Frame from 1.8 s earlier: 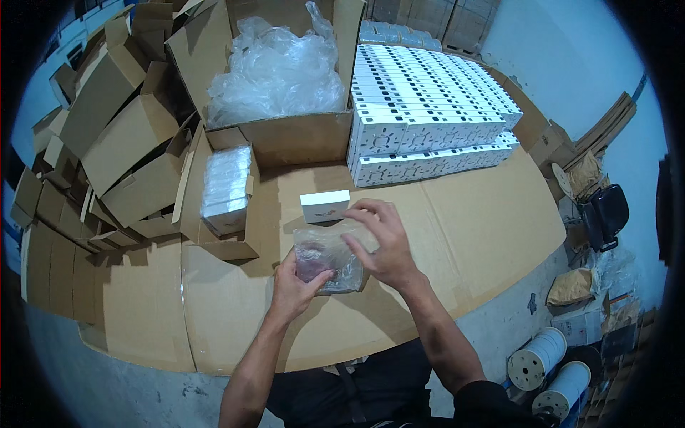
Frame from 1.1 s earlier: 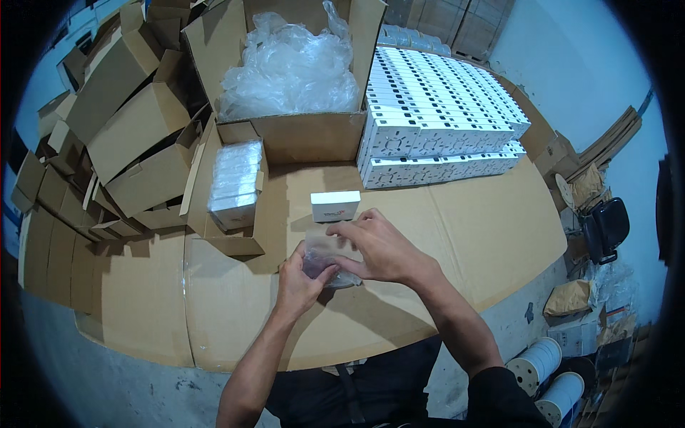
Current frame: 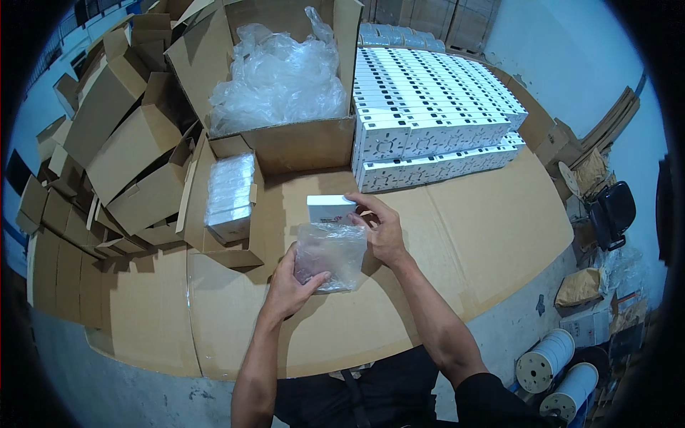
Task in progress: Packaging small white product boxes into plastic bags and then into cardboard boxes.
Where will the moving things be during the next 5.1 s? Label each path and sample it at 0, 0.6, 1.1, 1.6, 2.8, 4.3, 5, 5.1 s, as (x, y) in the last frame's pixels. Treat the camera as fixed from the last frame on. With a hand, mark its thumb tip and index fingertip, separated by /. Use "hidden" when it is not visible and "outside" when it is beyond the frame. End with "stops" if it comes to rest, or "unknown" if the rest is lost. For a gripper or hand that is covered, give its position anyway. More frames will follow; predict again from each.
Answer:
small white product box: (332, 209) (341, 202) (339, 228) (335, 250) (327, 227) (334, 241) stops
clear plastic bag: (330, 257) (328, 259) (331, 267) (331, 272) (325, 225) (327, 238) (327, 238) (334, 240)
left hand: (329, 275)/(313, 243) (328, 276)/(313, 246) (329, 279)/(317, 251) (319, 263)/(317, 250) (288, 217)/(302, 208) (313, 231)/(307, 237) (308, 236)/(299, 231) (325, 243)/(319, 230)
right hand: (350, 219)/(349, 195) (367, 212)/(377, 199) (364, 223)/(370, 211) (357, 236)/(358, 229) (351, 218)/(339, 204) (355, 241)/(348, 219) (352, 238)/(347, 225) (353, 238)/(347, 226)

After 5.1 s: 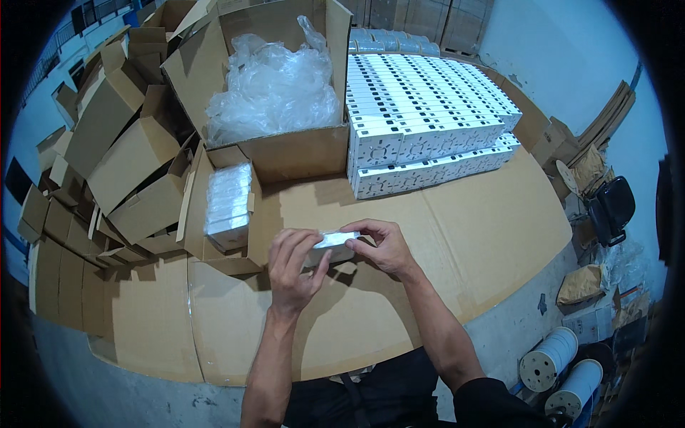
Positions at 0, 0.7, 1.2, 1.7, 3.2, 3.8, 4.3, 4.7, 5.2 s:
small white product box: (334, 246) (331, 244) (259, 194) (229, 231) stops
clear plastic bag: (330, 245) (329, 244) (257, 193) (228, 232) stops
small white product box: hidden hidden hidden hidden hidden (515, 116) (511, 128) (526, 136) (391, 210)
left hand: (322, 249)/(315, 236) (326, 254)/(313, 233) (336, 301)/(312, 270) (337, 300)/(312, 270) (320, 277)/(302, 243) (322, 263)/(305, 233) (323, 262)/(305, 234) (322, 262)/(307, 234) (328, 232)/(329, 220)
right hand: (349, 243)/(343, 231) (351, 240)/(346, 229) (293, 202)/(288, 189) (252, 229)/(250, 217) (446, 194)/(441, 185) (507, 130)/(510, 113) (515, 132)/(514, 119) (530, 144)/(531, 134) (402, 214)/(397, 194)

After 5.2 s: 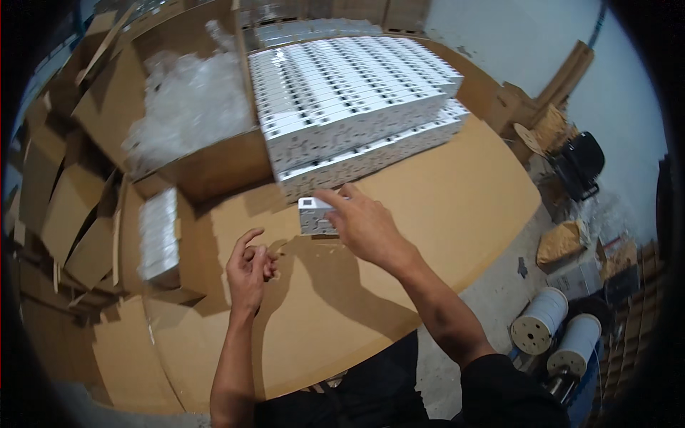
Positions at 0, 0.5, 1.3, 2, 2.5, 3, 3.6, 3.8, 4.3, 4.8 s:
small white product box: (318, 215) (235, 228) (253, 232) stops
clear plastic bag: (221, 39) (221, 39) (221, 39) (221, 39) (221, 39) (216, 23) (242, 244) (275, 278) (275, 273) (261, 287)
left hand: (262, 247)/(262, 233) (234, 239)/(224, 218) (245, 249)/(237, 229) (225, 260)/(212, 227) (206, 55)/(203, 52) (213, 26)/(204, 27) (230, 254)/(219, 237) (266, 286)/(259, 268) (246, 286)/(234, 273) (233, 282)/(241, 280)
right hand: (336, 214)/(327, 194) (267, 236)/(266, 224) (283, 238)/(281, 213) (298, 254)/(297, 227) (295, 257)/(295, 230) (293, 255)/(293, 231) (314, 243)/(308, 235) (296, 280)/(295, 257) (309, 266)/(310, 267) (288, 288)/(294, 283)

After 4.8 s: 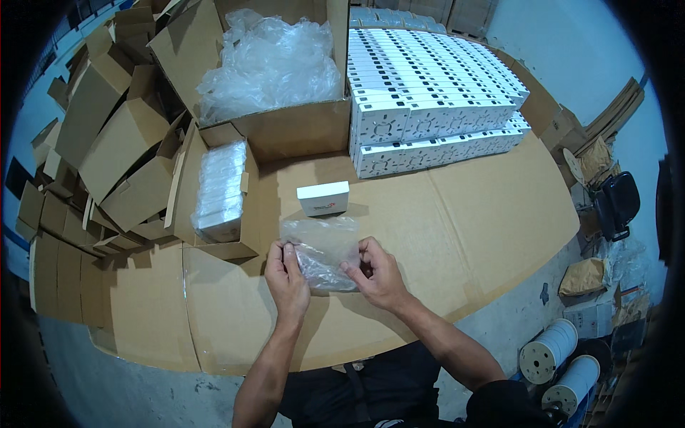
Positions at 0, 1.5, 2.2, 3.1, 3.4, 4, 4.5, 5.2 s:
small white product box: (323, 199) (323, 199) (323, 199) (323, 199) (323, 199) (340, 174) (331, 202) (324, 251)
clear plastic bag: (320, 254) (343, 254) (328, 257) (330, 260) (327, 245) (323, 248) stops
left hand: (290, 244)/(299, 244) (327, 273)/(315, 264) (332, 269)/(324, 252) (338, 275)/(326, 248) (332, 271)/(318, 246) (327, 275)/(311, 247) (325, 273)/(307, 244) (312, 252)/(307, 241)
right hand: (347, 259)/(353, 255) (373, 227)/(364, 234) (343, 230)/(340, 217) (335, 260)/(310, 235) (358, 191)/(347, 167) (363, 189)/(374, 172) (359, 200)/(367, 185) (340, 213)/(332, 203)

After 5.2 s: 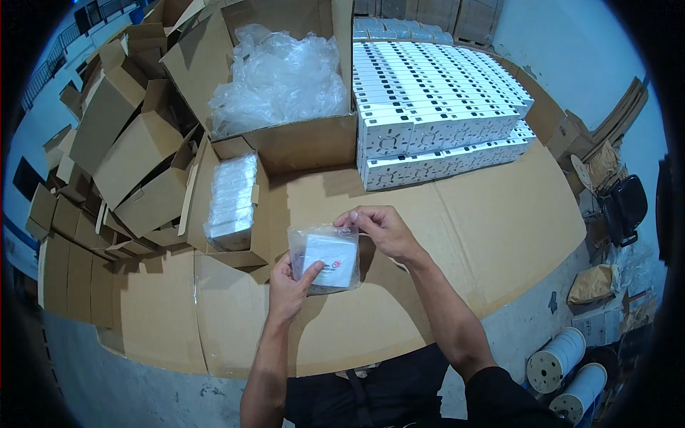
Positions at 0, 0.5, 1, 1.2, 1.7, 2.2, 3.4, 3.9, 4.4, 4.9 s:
small white product box: (331, 261) (326, 244) (325, 230) (330, 230) (332, 236) (335, 234) (337, 237) (311, 186) (235, 225) (223, 241)
clear plastic bag: (324, 257) (319, 241) (322, 223) (325, 224) (330, 233) (330, 230) (334, 237) (303, 182) (226, 221) (222, 241)
left hand: (319, 263)/(314, 251) (299, 232)/(307, 230) (284, 215)/(297, 198) (300, 219)/(304, 202) (311, 224)/(314, 222) (311, 214)/(309, 221) (330, 240)/(326, 217) (331, 317)/(306, 284) (332, 322)/(306, 290) (333, 320)/(307, 290)
right hand: (346, 225)/(339, 216) (349, 215)/(335, 214) (342, 225)/(339, 203) (343, 226)/(341, 202) (351, 226)/(350, 226) (354, 221)/(347, 214) (360, 234)/(350, 220) (342, 197)/(340, 185) (267, 230)/(260, 214) (249, 248)/(247, 241)

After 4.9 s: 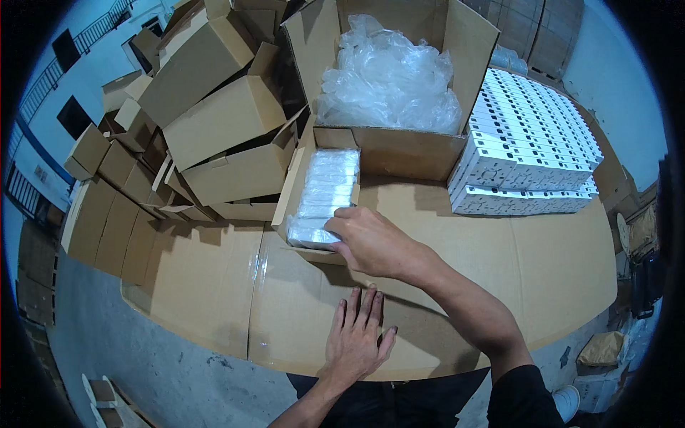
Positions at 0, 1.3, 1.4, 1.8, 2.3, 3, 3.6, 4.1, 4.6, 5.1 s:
small white product box: hidden hidden hidden (594, 163) (591, 169) (547, 232) (430, 233) (426, 238) stops
left hand: (393, 330)/(376, 296) (401, 299)/(397, 268) (401, 296)/(396, 266) (400, 289)/(395, 260) (399, 291)/(392, 263) (420, 280)/(426, 259) (406, 239)/(398, 218) (400, 248)/(398, 227) (411, 249)/(396, 219) (394, 37)/(385, 32)
right hand: (337, 245)/(335, 237) (591, 201)/(593, 185) (594, 193)/(598, 175) (590, 174)/(594, 155) (589, 175)/(593, 164) (550, 239)/(556, 223) (436, 254)/(444, 237) (438, 252)/(448, 225) (441, 261)/(452, 231) (451, 275)/(458, 251)

